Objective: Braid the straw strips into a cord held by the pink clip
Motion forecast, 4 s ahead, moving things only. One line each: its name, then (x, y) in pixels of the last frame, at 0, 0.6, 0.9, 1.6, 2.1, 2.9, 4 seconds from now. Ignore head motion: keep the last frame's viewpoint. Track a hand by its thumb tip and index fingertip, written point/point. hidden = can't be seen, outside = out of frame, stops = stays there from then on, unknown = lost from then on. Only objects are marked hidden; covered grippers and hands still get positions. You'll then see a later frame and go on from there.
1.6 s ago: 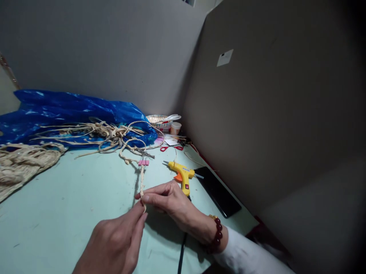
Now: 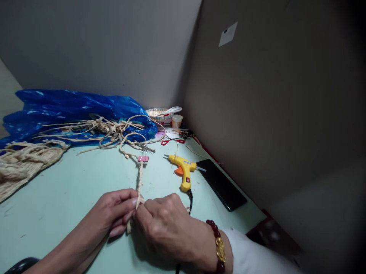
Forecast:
left hand: (145, 201)/(139, 209) (146, 205)/(141, 210) (144, 203)/(141, 213) (147, 219)/(146, 238) (144, 196)/(145, 194) (143, 201)/(132, 213) (133, 204)/(124, 216)
right hand: (144, 222)/(143, 221) (140, 204)/(144, 211) (140, 205)/(151, 215) (141, 202)/(151, 216) (140, 199)/(136, 214) (146, 204)/(148, 212) (142, 153)/(145, 159)

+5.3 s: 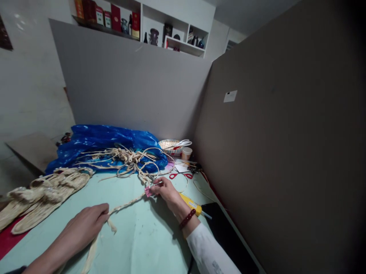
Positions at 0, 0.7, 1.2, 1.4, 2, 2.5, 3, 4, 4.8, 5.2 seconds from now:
braided straw cord: (130, 202) (135, 183) (147, 183) (150, 181) (153, 182) (153, 181) (153, 180) (154, 179) (151, 178) (150, 177)
left hand: (109, 211)/(103, 221) (128, 187)/(122, 194) (149, 191)/(142, 198) (146, 196)/(141, 200) (142, 202)/(137, 207) (145, 198)/(142, 203) (148, 197)/(142, 203) (146, 194)/(146, 201) (145, 192)/(144, 199) (145, 196)/(145, 204)
right hand: (150, 188)/(154, 185) (153, 186)/(161, 184) (152, 187)/(160, 186) (150, 187)/(159, 186) (151, 191)/(154, 187) (151, 190)/(156, 186) (150, 188)/(159, 186) (152, 187)/(152, 190) (155, 185)/(163, 180) (151, 186)/(161, 183)

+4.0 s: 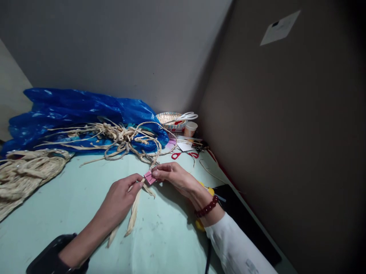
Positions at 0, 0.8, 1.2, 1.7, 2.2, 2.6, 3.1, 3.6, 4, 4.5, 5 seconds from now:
braided straw cord: (153, 162) (150, 161) (149, 159) (146, 164) (148, 165) (151, 164) (157, 156) (166, 152) (179, 139) (198, 152) (187, 146)
long thin straw strip: hidden hidden hidden hidden hidden hidden hidden (194, 90) (221, 70) outside (214, 89)
left hand: (145, 181)/(145, 187) (143, 179)/(143, 186) (143, 183)/(144, 191) (142, 189)/(148, 193) (142, 192)/(150, 190) (143, 191)/(150, 191) (143, 190)/(149, 191) (144, 189)/(149, 192) (144, 189)/(150, 193) (144, 188)/(150, 193) (142, 188)/(149, 189)
right hand: (151, 174)/(151, 176) (155, 170)/(166, 163) (151, 171)/(163, 166) (150, 178)/(154, 174) (152, 139)/(155, 124) (149, 135)/(151, 133) (178, 91)/(180, 90) (232, 31)/(221, 44) unknown

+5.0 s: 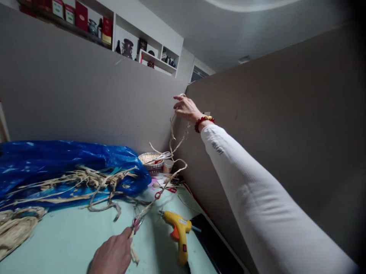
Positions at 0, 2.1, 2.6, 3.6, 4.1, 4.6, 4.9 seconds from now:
braided straw cord: (166, 184) hidden (156, 208) (145, 217) (146, 216) stops
long thin straw strip: (180, 142) (154, 166) (142, 149) (79, 152) (67, 169) hidden hidden
right hand: (179, 113)/(175, 113) (162, 169)/(163, 165) (147, 159)/(147, 156) (87, 164)/(94, 165) (71, 177)/(76, 166) (89, 170)/(91, 165) (114, 180)/(115, 174)

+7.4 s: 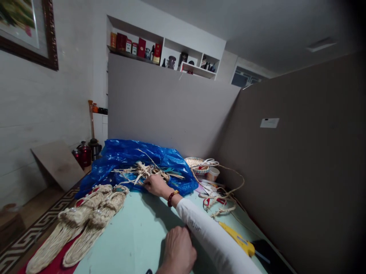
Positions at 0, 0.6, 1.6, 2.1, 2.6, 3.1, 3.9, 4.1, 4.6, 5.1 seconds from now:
braided straw cord: (223, 212) (224, 212) (204, 217) (206, 218) (217, 214) (229, 210) (205, 218) (207, 217) (211, 216) (211, 217)
wide straw strip: hidden hidden hidden hidden hidden (165, 179) (171, 167) (176, 169) (180, 164) (191, 178)
left hand: (184, 244)/(188, 239) (190, 239)/(194, 237) (185, 235)/(189, 235) (185, 233)/(190, 233) unknown
right hand: (147, 185)/(145, 186) (153, 169)/(155, 165) (181, 158)/(183, 156) (187, 159)/(184, 159) (163, 177)/(164, 172) (167, 178)/(170, 174) (174, 167)/(175, 164) (180, 169)/(182, 167) (191, 163)/(189, 163) (207, 180)/(207, 184)

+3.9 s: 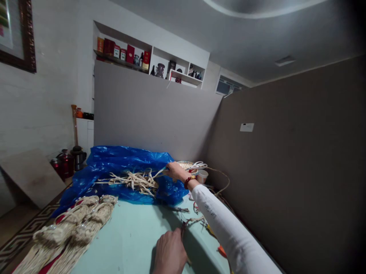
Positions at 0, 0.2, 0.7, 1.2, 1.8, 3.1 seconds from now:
braided straw cord: (196, 221) (197, 219) (200, 218) (200, 219) (197, 222) (215, 215)
wide straw strip: (161, 172) (166, 174) (170, 168) (181, 182) (175, 158) (179, 215)
left hand: (175, 240)/(180, 240) (176, 238)/(180, 238) (175, 239)/(180, 238) (176, 235)/(181, 240) (175, 237)/(180, 239) (186, 230)/(180, 242)
right hand: (165, 172)/(166, 169) (170, 173)/(173, 172) (180, 167)/(179, 167) (195, 183)/(195, 187) (183, 161)/(183, 163) (187, 226)/(185, 225)

